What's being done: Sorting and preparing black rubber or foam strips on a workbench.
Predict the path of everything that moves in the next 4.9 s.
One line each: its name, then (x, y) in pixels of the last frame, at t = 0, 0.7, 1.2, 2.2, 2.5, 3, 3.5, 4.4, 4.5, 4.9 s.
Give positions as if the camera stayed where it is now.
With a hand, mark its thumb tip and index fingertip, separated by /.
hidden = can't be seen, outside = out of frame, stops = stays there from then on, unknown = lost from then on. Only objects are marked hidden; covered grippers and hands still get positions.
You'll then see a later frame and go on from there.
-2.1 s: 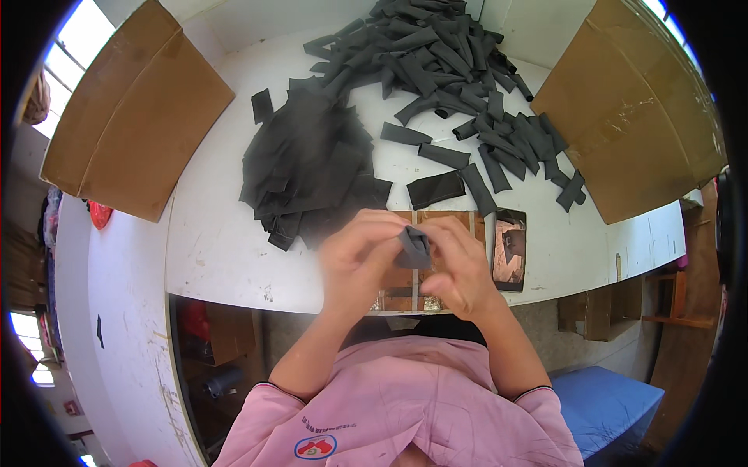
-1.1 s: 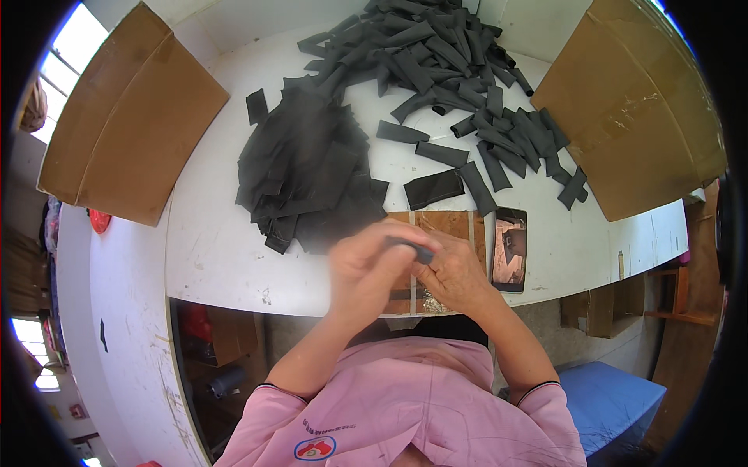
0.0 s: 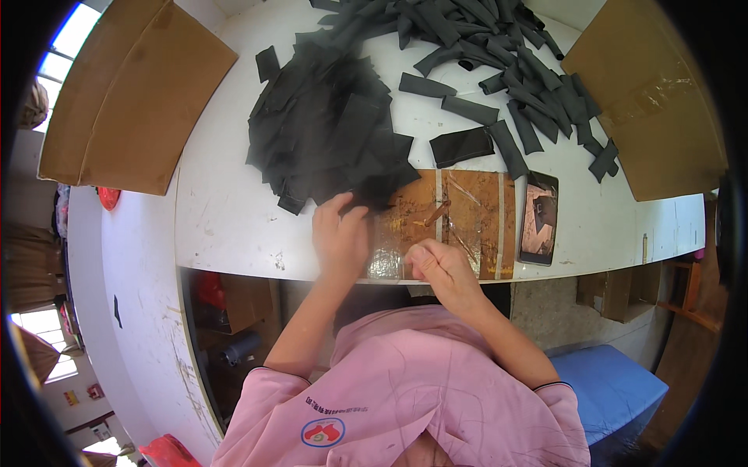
black fabric sleeve: (365, 198) (362, 201) (367, 225) (405, 255) (412, 250) (425, 257) (433, 256) (453, 213) (440, 210) (439, 203)
left hand: (361, 222)/(362, 209) (357, 205)/(357, 202) (349, 229)/(354, 221) (410, 276)/(407, 272) (409, 285)/(408, 263) (412, 276)/(415, 254) (419, 255)/(417, 237) (433, 214)/(443, 194) (421, 210)/(421, 200) (455, 223)/(452, 197)
right hand: (413, 252)/(413, 263) (366, 217)/(372, 212) (361, 243)/(367, 223) (418, 285)/(422, 271) (434, 270)/(436, 265) (435, 259)/(431, 268) (447, 257)/(450, 254) (462, 213)/(461, 193) (444, 233)/(459, 197) (440, 226)/(449, 221)

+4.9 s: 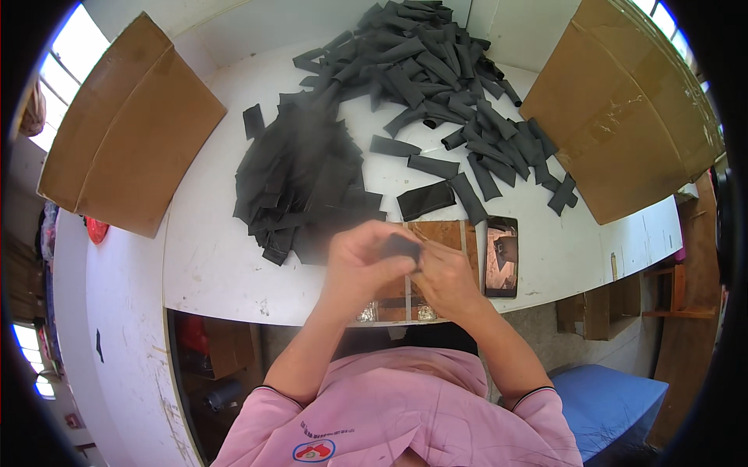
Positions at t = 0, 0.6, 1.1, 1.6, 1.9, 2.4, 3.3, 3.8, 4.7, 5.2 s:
black fabric sleeve: (401, 250) (386, 252) (530, 100) hidden hidden hidden hidden hidden hidden hidden
black fabric sleeve: (425, 200) (425, 200) (425, 200) (425, 200) (429, 197) (371, 274) (414, 284) (412, 280) (389, 283) (376, 282)
left hand: (412, 264)/(410, 244) (350, 247)/(359, 233) (372, 218)/(374, 202) (378, 224)/(376, 220) (403, 202)/(394, 194) (350, 301)/(340, 277) (379, 317)/(377, 305) (381, 309)/(380, 301) (369, 299)/(364, 293) (351, 293)/(348, 277)
right hand: (404, 269)/(412, 265) (401, 271)/(414, 263) (490, 121)/(461, 151) (410, 292)/(409, 301) (439, 266)/(429, 282) (371, 319)/(359, 321) (403, 287)/(396, 285) (401, 282)/(395, 282) (391, 297)/(392, 290) (382, 303)/(379, 309)

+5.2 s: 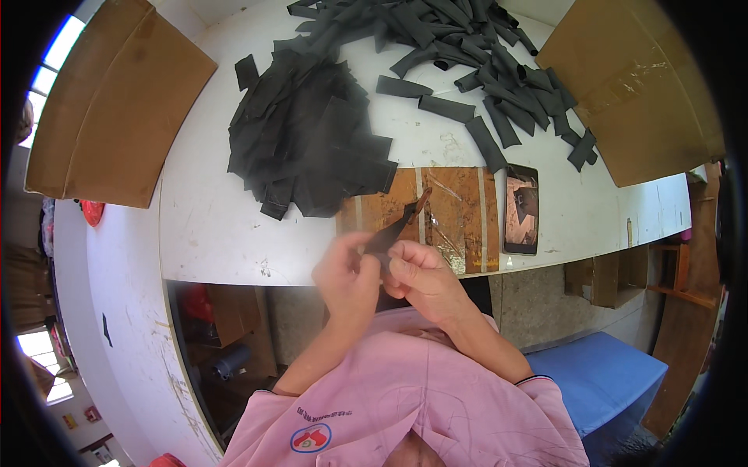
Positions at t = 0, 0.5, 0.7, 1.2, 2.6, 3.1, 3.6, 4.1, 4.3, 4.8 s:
black fabric sleeve: (389, 236) (406, 258) (414, 250) (410, 207) (434, 205) (403, 205) (544, 73) hidden hidden hidden
black fabric sleeve: (331, 128) (331, 128) hidden hidden hidden hidden hidden (323, 117) (322, 119) (329, 177)
left hand: (361, 249)/(358, 231) (398, 268)/(405, 251) (405, 240)/(403, 225) (382, 200)/(400, 178) (451, 216)/(446, 198) (367, 188)/(385, 186) (334, 122)/(319, 111) (335, 139)/(326, 129) (334, 139)/(328, 135) (320, 187)/(327, 186)
right hand: (397, 259)/(393, 266) (419, 255)/(423, 254) (429, 236)/(437, 236) (428, 189)/(431, 209) (418, 227)/(416, 213) (405, 227)/(425, 223) (513, 87)/(479, 108) (407, 255)/(409, 271) (395, 266)/(401, 279) (380, 269)/(383, 255)

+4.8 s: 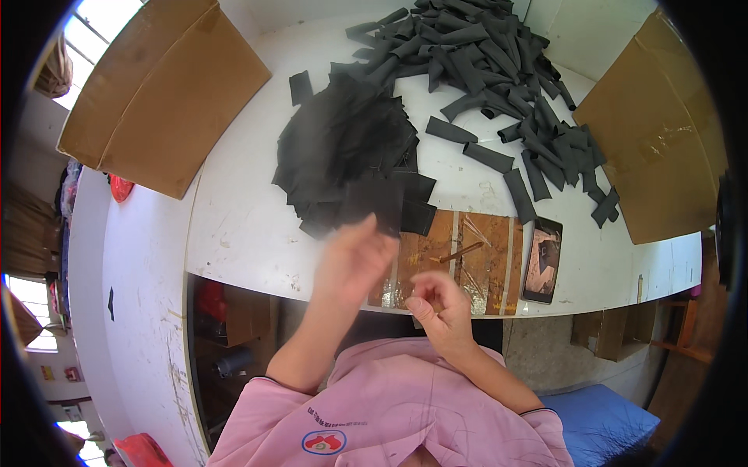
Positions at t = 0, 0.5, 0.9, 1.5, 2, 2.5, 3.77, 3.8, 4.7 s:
black fabric sleeve: (373, 208) (422, 280) (428, 285) (415, 267) (434, 267) (424, 336) (452, 255) (450, 249) (472, 253)
left hand: (366, 217)/(372, 217) (430, 318)/(434, 316) (417, 290)/(415, 286) (422, 294)/(418, 291) (421, 294)/(420, 275) (401, 346)/(432, 308) (432, 238)/(447, 212) (433, 239)/(444, 213) (487, 264)/(483, 257)
right hand: (410, 300)/(414, 288) (430, 283)/(440, 277) (445, 291)/(445, 284) (432, 296)/(434, 287) (437, 290)/(431, 298) (440, 314)/(439, 321) (454, 238)/(453, 249) (454, 240)/(453, 249) (453, 265)/(455, 259)

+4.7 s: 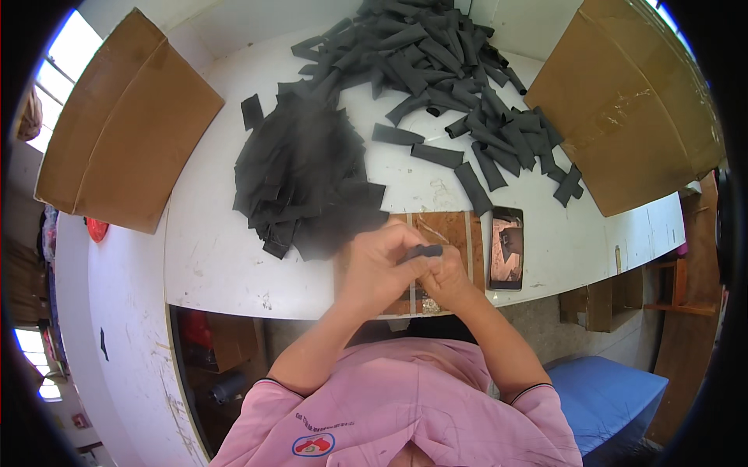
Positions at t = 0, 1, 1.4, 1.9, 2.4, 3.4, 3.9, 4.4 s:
black fabric sleeve: (423, 252) (388, 251) (392, 248) (400, 249) (531, 113) hidden hidden hidden
black fabric sleeve: (356, 218) (356, 218) (356, 218) (356, 218) (356, 218) (391, 283) (390, 296) (381, 298)
left hand: (436, 261)/(430, 256) (369, 243)/(375, 239) (368, 240)/(360, 238) (420, 264)/(419, 242) (350, 219)/(344, 207) (366, 315)/(356, 299) (359, 292)/(367, 300) (369, 296)/(368, 296)
right hand: (409, 266)/(411, 260) (395, 272)/(415, 267) (394, 266)/(413, 262) (402, 269)/(414, 253) (485, 124)/(449, 146) (387, 284)/(387, 281) (410, 297)/(402, 284) (387, 315)/(389, 287)

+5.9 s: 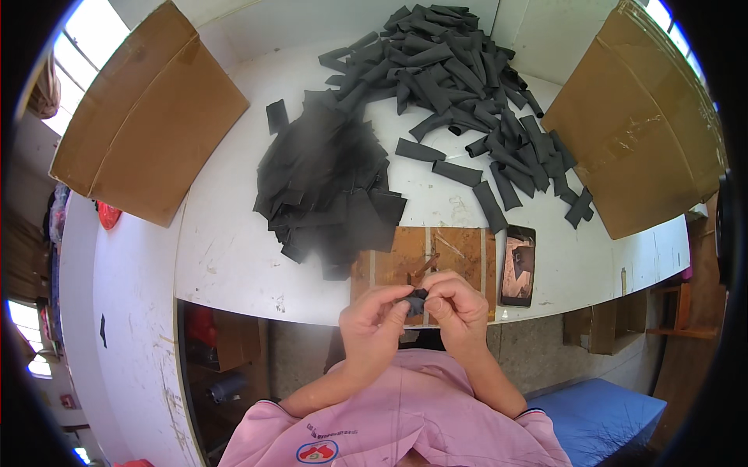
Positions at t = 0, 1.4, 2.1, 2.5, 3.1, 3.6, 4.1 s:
black fabric sleeve: (415, 301) (432, 268) (441, 268) (424, 254) (447, 263) (450, 276) (417, 249)
left hand: (409, 307)/(409, 290) (406, 252)/(405, 213) (425, 259)/(424, 257) (415, 255)/(415, 253) (444, 280)/(445, 272) (445, 270)/(449, 259) (379, 245)/(389, 243)
right hand: (426, 302)/(428, 303) (429, 251)/(429, 260) (418, 291)/(437, 261) (431, 275)/(443, 263) (427, 284)/(422, 272) (428, 281)/(430, 270) (425, 277)/(439, 269)

